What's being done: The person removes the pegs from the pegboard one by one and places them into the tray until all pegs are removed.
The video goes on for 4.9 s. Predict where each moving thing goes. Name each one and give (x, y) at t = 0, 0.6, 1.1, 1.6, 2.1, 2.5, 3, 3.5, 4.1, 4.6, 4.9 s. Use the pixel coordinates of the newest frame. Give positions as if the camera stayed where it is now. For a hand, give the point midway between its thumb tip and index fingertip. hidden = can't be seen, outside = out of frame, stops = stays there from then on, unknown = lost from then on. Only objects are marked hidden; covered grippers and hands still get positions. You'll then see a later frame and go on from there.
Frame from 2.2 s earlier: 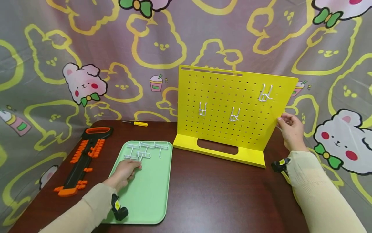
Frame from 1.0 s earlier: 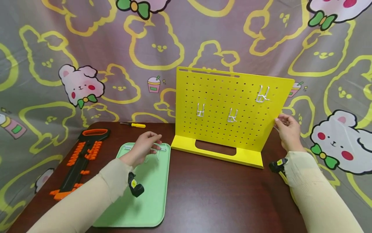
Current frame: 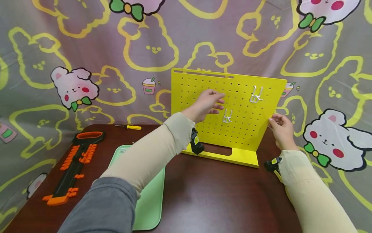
white pegboard hook: (256, 96) (256, 96) (257, 93) (260, 95) (238, 100) (202, 108) (155, 124) (153, 149) (143, 154) (147, 160) (146, 160)
left hand: (223, 95) (257, 96) (262, 94) (267, 97) (241, 110) (204, 119) (155, 134) (150, 158) (148, 165) (148, 170) (146, 171)

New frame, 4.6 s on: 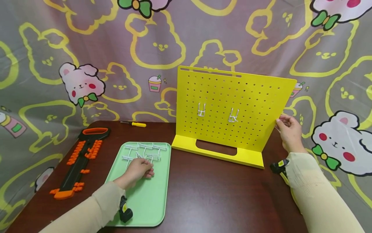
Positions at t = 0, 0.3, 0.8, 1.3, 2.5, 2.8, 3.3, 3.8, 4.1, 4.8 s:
white pegboard hook: (201, 111) (201, 111) (201, 111) (201, 111) (202, 111) (201, 111) (192, 117) (167, 127) (155, 136) (129, 149)
left hand: (152, 167) (150, 168) (150, 165) (173, 128) (203, 114) (204, 116) (197, 124) (169, 135) (155, 145) (129, 158)

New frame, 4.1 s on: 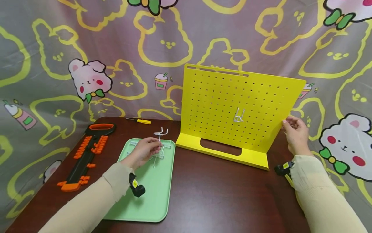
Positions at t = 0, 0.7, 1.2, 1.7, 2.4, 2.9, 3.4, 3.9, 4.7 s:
white pegboard hook: (160, 134) (135, 145) (127, 157) (129, 162) (127, 167) stops
left hand: (160, 142) (134, 154) (125, 168) (125, 172) (125, 166) (166, 139) (204, 118) (230, 115) (245, 121)

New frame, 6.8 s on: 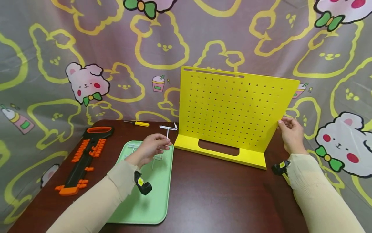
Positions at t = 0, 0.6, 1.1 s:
white pegboard hook: (169, 129) (147, 142) (142, 153)
left hand: (169, 141) (147, 154) (141, 165)

